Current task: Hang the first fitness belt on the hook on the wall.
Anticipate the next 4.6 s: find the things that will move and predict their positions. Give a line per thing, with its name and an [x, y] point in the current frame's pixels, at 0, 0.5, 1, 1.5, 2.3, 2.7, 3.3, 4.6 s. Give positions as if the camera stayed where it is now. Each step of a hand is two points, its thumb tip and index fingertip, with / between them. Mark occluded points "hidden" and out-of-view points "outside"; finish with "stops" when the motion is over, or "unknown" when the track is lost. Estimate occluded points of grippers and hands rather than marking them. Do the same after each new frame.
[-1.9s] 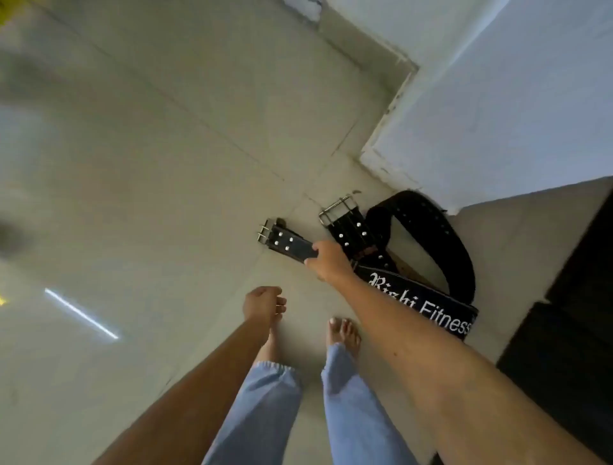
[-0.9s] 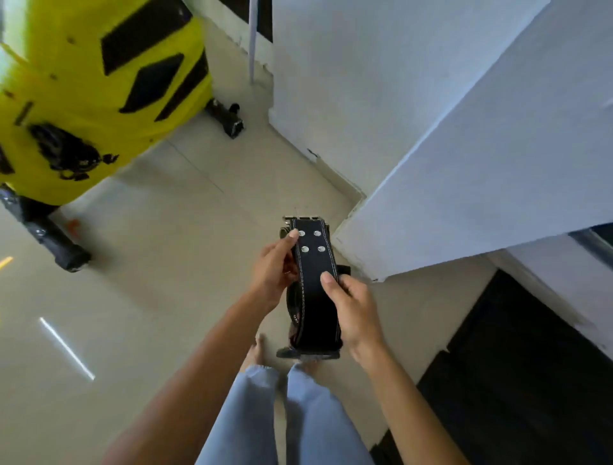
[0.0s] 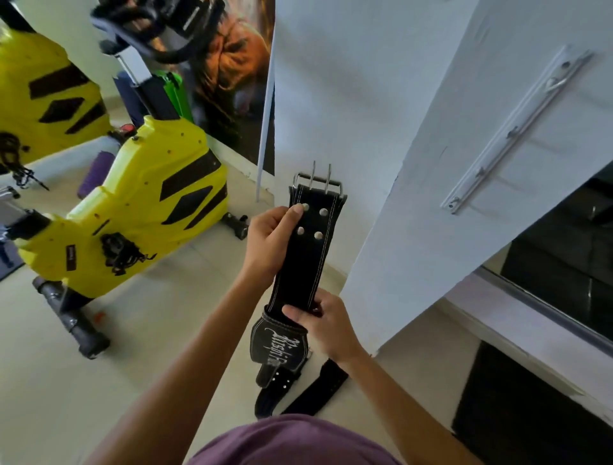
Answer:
black Rishi Fitness leather belt: [280, 343] [281, 339] [301, 337] [308, 336] [329, 329] [370, 327] outside [543, 105]
left hand: [298, 205]/[301, 225] [303, 190]/[306, 211] [321, 221]/[316, 231] [315, 221]/[315, 221] [373, 228]/[353, 165] [438, 203]/[431, 158] outside [526, 44]/[532, 4]
right hand: [285, 305]/[284, 291] [309, 235]/[308, 225] [334, 213]/[332, 222] [329, 225]/[330, 238] [389, 212]/[433, 173] [463, 203]/[489, 180] outside [546, 39]/outside

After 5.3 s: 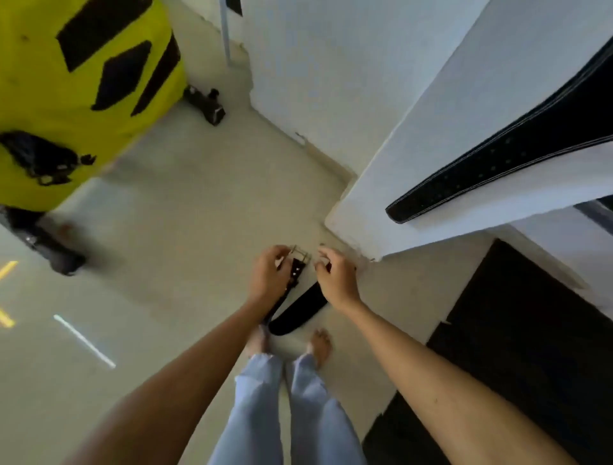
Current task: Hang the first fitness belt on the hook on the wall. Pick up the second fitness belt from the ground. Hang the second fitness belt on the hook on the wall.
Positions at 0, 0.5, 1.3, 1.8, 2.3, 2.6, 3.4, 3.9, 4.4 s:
black USI belt with red logo: [292, 316] [280, 308] [289, 300] [323, 307] outside outside outside hidden outside
left hand: [290, 256]/[292, 252] [270, 279]/[270, 284] [286, 274]/[286, 285] [321, 216]/[329, 223] [351, 241]/[351, 248] [297, 229]/[301, 249] [271, 200]/[279, 216] [385, 296]/[387, 226] [400, 269]/[376, 203]
right hand: [317, 263]/[317, 252] [287, 281]/[291, 287] [292, 280]/[294, 276] [344, 225]/[342, 216] [399, 260]/[378, 203] [274, 431]/[274, 365] [339, 327]/[331, 271] [412, 311]/[421, 259] [411, 346]/[429, 302]

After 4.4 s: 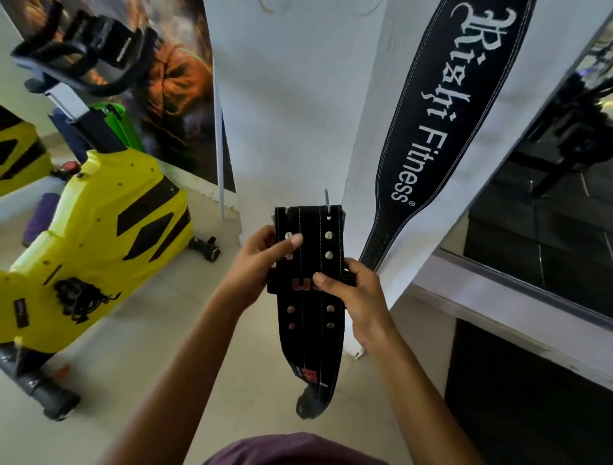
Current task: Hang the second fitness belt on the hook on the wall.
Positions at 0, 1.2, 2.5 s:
black USI belt with red logo: [311, 336] [329, 329] outside
left hand: [300, 243]/[298, 238] [310, 210]/[333, 231] unknown
right hand: [315, 275]/[320, 264] [372, 233]/[358, 242] unknown

